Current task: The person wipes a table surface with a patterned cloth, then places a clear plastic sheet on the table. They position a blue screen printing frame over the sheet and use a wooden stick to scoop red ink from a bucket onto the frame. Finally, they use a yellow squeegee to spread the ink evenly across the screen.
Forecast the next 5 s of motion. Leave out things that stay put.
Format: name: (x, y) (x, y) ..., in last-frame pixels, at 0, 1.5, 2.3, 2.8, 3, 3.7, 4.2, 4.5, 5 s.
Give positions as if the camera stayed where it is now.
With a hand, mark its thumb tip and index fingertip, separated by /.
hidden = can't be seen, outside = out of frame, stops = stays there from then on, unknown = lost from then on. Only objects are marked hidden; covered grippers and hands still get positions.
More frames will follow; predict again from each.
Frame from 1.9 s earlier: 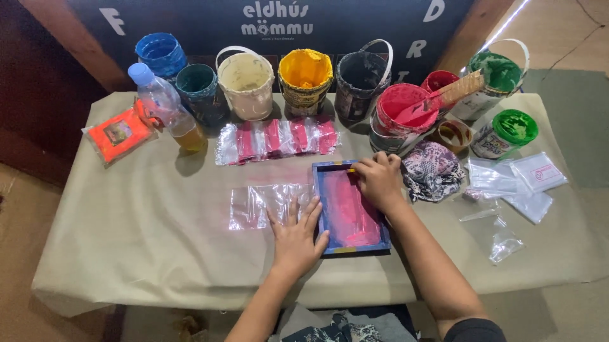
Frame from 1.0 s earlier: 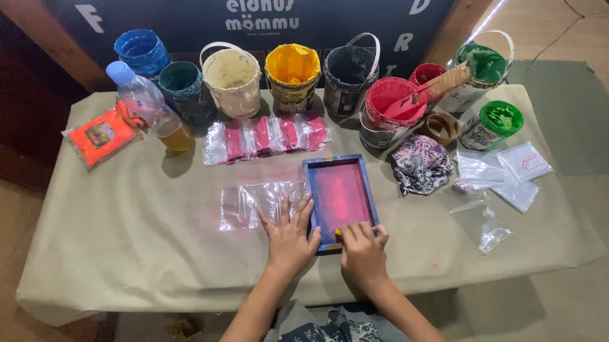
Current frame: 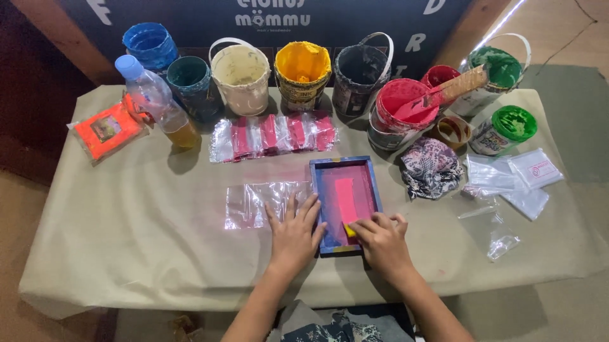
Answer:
yellow squeegee: (350, 230) (350, 173) (355, 218) (334, 178) (336, 197) (353, 231) (345, 172) (352, 214) (362, 207)
left hand: (326, 224)/(320, 203) (318, 205)/(315, 194) stops
right hand: (359, 235)/(351, 227) (357, 177)/(351, 171) (363, 225)/(354, 218) (342, 183)/(333, 175) (345, 202)/(334, 193) (362, 237)/(352, 233) (353, 176)/(346, 172) (360, 216)/(350, 210) (370, 213)/(362, 208)

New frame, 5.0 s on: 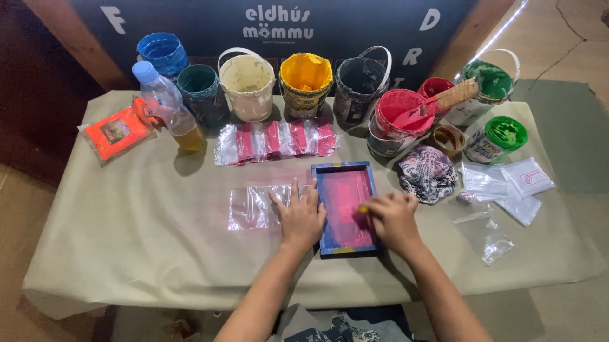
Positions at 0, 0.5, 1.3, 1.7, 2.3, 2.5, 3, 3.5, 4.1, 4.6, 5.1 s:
yellow squeegee: (364, 209) (359, 187) (356, 231) (345, 230) (356, 234) (352, 240) (353, 243) stops
left hand: (322, 205)/(317, 198) (321, 205)/(317, 196) (324, 204)/(317, 183) (325, 204)/(318, 186) (325, 205)/(320, 198) (325, 204)/(320, 197) (326, 204)/(321, 198) (310, 201)/(306, 188) stops
right hand: (371, 214)/(363, 209) (366, 187)/(360, 186) (360, 238)/(359, 239) (347, 234)/(345, 234) (365, 237)/(354, 228) (361, 247)/(354, 234) (353, 254)/(351, 239) (385, 184)/(380, 175) (382, 183)/(378, 174) (375, 191)/(376, 178) (376, 199)/(375, 182)

